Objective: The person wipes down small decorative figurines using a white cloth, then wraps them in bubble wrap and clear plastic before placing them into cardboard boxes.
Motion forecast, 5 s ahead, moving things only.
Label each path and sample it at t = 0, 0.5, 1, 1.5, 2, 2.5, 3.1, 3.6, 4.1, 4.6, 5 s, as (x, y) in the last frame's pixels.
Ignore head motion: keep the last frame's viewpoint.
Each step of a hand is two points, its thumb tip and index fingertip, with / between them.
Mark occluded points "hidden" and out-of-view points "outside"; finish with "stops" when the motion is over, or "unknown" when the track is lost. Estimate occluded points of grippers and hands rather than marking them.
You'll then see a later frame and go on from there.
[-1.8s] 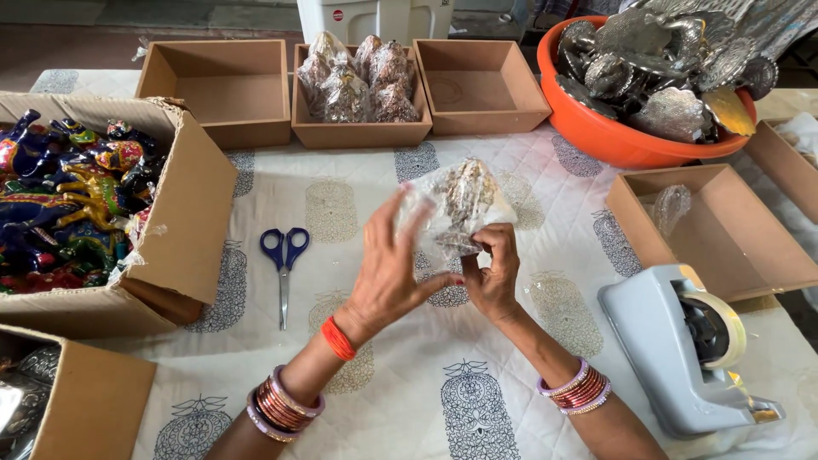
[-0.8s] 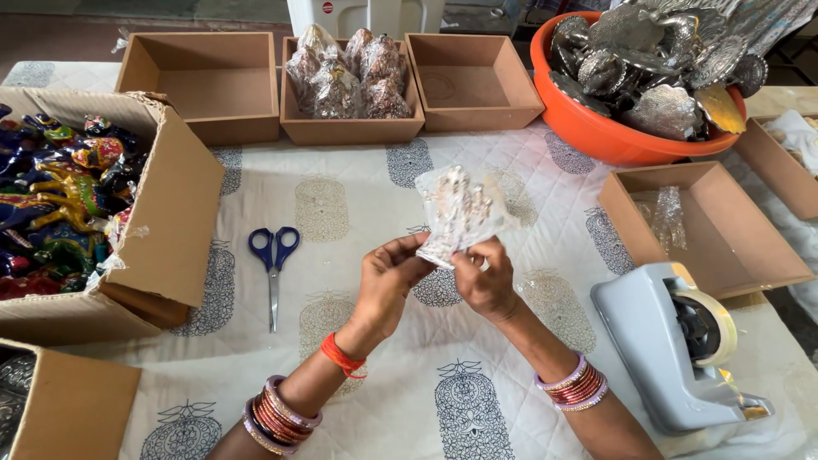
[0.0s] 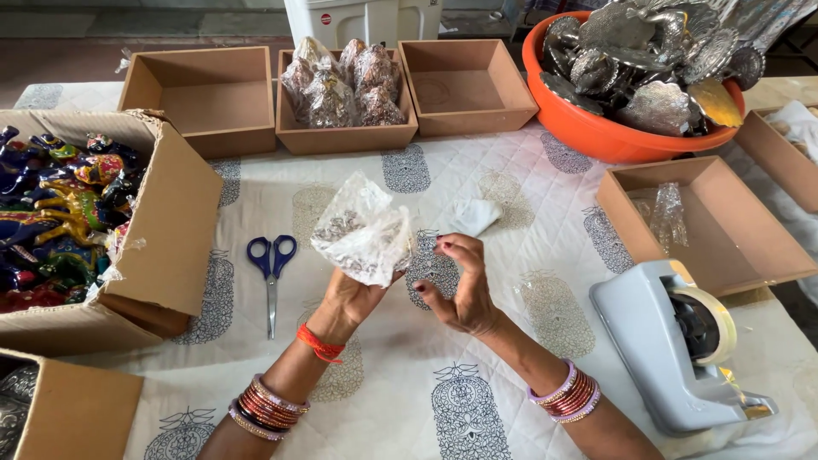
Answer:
figurine in white plastic wrap: (363, 235) (383, 253) (385, 260) (403, 290) (379, 275) (362, 263) (369, 284) (375, 270) (415, 228) (405, 221) (398, 223)
left hand: (369, 241)/(382, 230) (387, 248)/(396, 237) (387, 263)/(397, 249) (407, 270)/(423, 264) (387, 266)/(403, 267) (373, 270)/(391, 269) (370, 263)/(387, 261) (383, 262)/(393, 256) (399, 265)/(410, 233) (407, 269)/(395, 220) (407, 260)/(404, 227)
right hand: (426, 282)/(444, 251) (397, 304)/(423, 244) (410, 296)/(407, 274) (426, 268)/(429, 217) (426, 280)/(403, 260) (410, 293)/(405, 274) (410, 286)/(410, 278) (409, 282)/(406, 270) (433, 249)/(438, 234) (427, 253)/(425, 242) (424, 270)/(417, 249)

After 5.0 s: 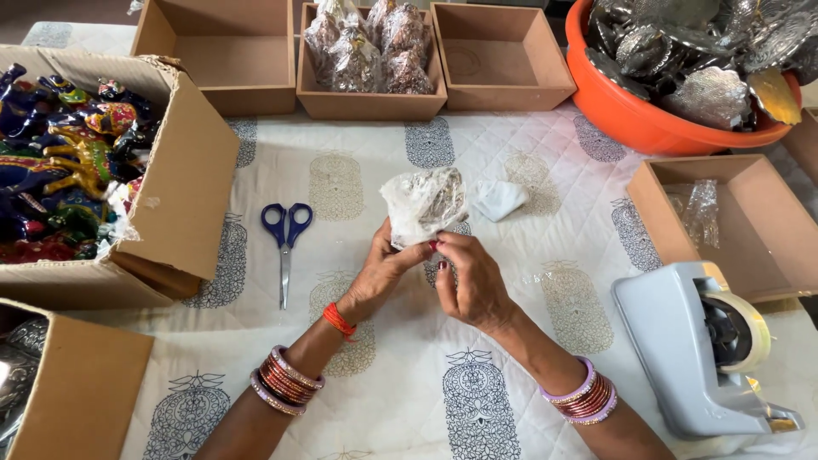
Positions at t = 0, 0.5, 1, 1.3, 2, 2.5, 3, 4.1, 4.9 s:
figurine in white plastic wrap: (424, 206) (419, 224) (410, 245) (409, 247) (422, 220) (423, 213) (413, 210) (393, 203) (402, 206)
left hand: (429, 245)/(428, 210) (430, 256)/(434, 228) (427, 262)/(430, 237) (425, 264)/(427, 238) (417, 246)/(419, 230) (410, 229)/(419, 215) (407, 222)/(417, 203) (406, 224)/(402, 201) (411, 254)/(408, 202)
right hand: (447, 258)/(443, 235) (444, 247)/(429, 208) (427, 239)/(403, 233) (425, 245)/(405, 237) (428, 250)/(423, 246) (437, 252)/(422, 239) (444, 226)/(458, 193) (427, 237)/(435, 206) (424, 247)/(421, 234)

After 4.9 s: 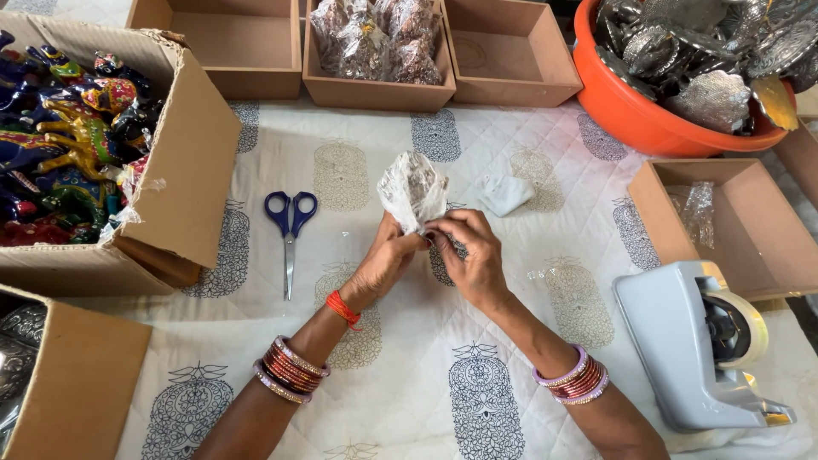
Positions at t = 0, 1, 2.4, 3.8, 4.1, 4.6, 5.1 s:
figurine in white plastic wrap: (413, 194) (428, 218) (447, 223) (435, 220) (433, 219) (438, 225) (441, 226)
left hand: (420, 242)/(418, 190) (422, 245)/(432, 232) (448, 251)/(452, 236) (417, 209)/(451, 214) (411, 209)/(451, 217) stops
right hand: (434, 235)/(431, 222) (454, 237)/(435, 224) (464, 237)/(448, 234) (444, 246)/(467, 229) (434, 255)/(453, 231) (443, 254)/(452, 244) (443, 251)/(440, 237)

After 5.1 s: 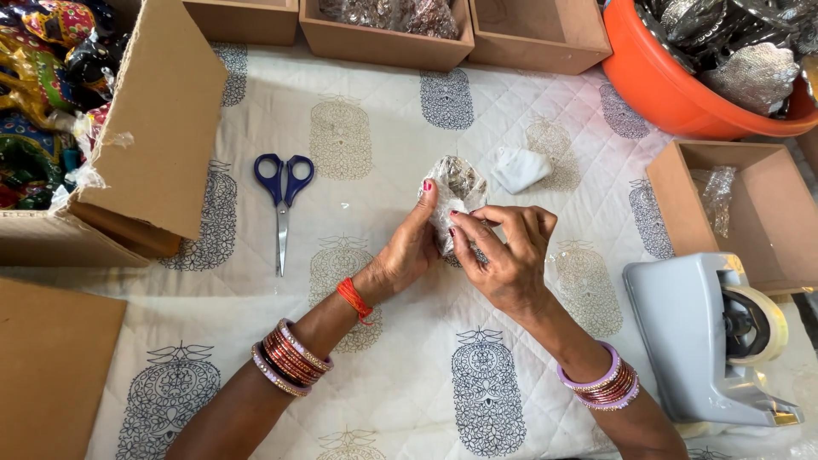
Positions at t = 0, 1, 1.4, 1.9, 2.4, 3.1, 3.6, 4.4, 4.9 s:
figurine in white plastic wrap: (454, 201) (467, 205) (469, 208) (466, 207) (455, 197) (460, 198) (475, 209) (453, 222) (451, 212)
left hand: (425, 185)/(467, 194) (464, 230)/(460, 213) (469, 235)/(461, 225) (464, 229)/(467, 217) (452, 215)/(454, 207) (468, 221)/(470, 212) (479, 232)/(482, 219) (459, 221)/(466, 222) (458, 226)/(461, 213)
right hand: (455, 230)/(455, 214) (482, 218)/(478, 209) (484, 216)/(483, 214) (493, 211)/(489, 210) (468, 229)/(490, 193) (497, 202)/(492, 203) (531, 186)/(524, 188) (445, 189)/(439, 177) (459, 203)/(448, 196)

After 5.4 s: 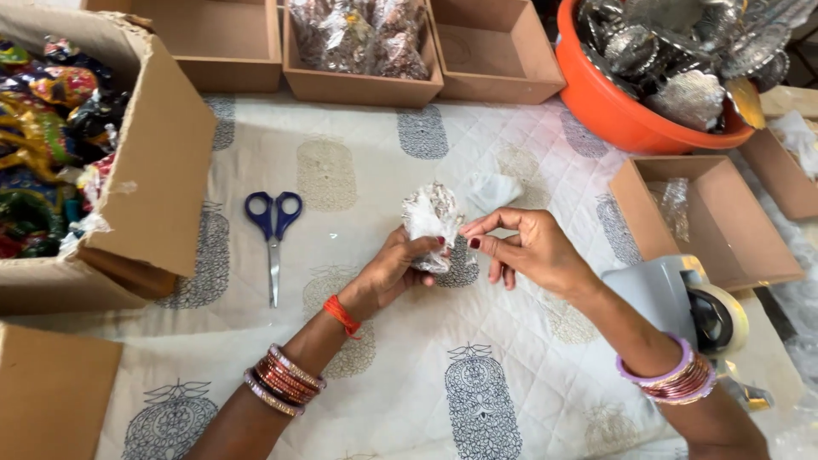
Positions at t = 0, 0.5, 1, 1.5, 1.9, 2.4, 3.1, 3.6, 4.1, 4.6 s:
figurine in white plastic wrap: (431, 225) (431, 231) (430, 233) (428, 230) (424, 229) (421, 223) (421, 201) (427, 202) (406, 196) (408, 188)
left hand: (438, 239)/(438, 232) (447, 246)/(435, 232) (445, 245)/(427, 223) (445, 247)/(424, 221) (441, 243)/(421, 221) (437, 247)/(419, 228) (435, 237)/(426, 208) (434, 231)/(436, 204) (398, 225)/(416, 195) (388, 198)/(398, 185)
right hand: (480, 236)/(472, 232) (486, 211)/(497, 219) (467, 233)/(474, 228) (464, 237)/(471, 228) (453, 239)/(457, 231) (437, 230)/(445, 225) (425, 261)/(418, 231) (465, 219)/(455, 196) (454, 244)/(424, 197) (409, 246)/(438, 210)

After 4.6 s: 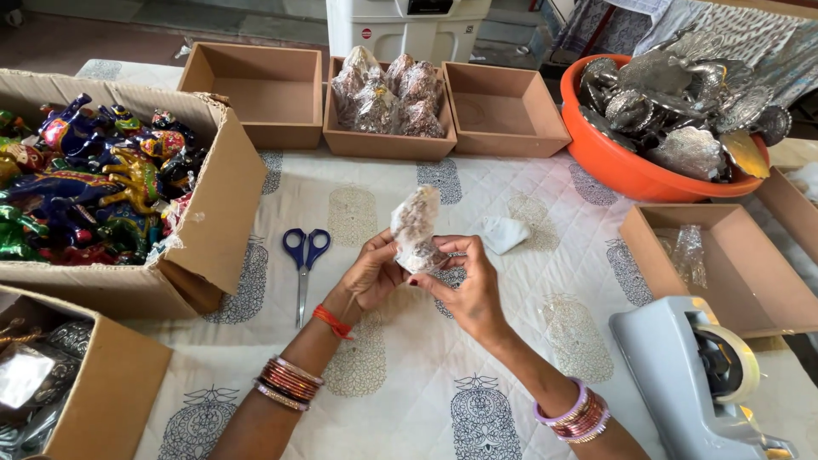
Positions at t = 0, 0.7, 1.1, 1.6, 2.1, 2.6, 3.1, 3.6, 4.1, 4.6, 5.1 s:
figurine in white plastic wrap: (417, 230) (413, 238) (418, 234) (336, 60) (330, 80) (331, 86) (339, 87) (341, 89) (342, 88) (339, 90) (327, 89)
plastic-wrapped reddish figurine: (422, 120) (422, 120) (422, 120) (422, 119) (424, 97) (432, 95) (427, 91) stops
left hand: (400, 239)/(410, 229) (379, 224)/(406, 226) (406, 251)/(405, 223) (344, 86)/(339, 67) (340, 100)/(332, 90) (336, 104)/(332, 93) (345, 106)/(342, 94) (349, 111)/(348, 102) (351, 111)/(347, 111) (346, 109)/(341, 111) (341, 107)/(336, 96)
right hand: (416, 279)/(441, 248) (415, 263)/(429, 241) (423, 258)/(434, 242) (422, 114)/(424, 88) (443, 135)/(425, 102) (445, 121)/(430, 105) (393, 125)/(376, 85) (404, 124)/(386, 96) (403, 130)/(387, 96) (408, 128)/(385, 96) (411, 134)/(388, 100)

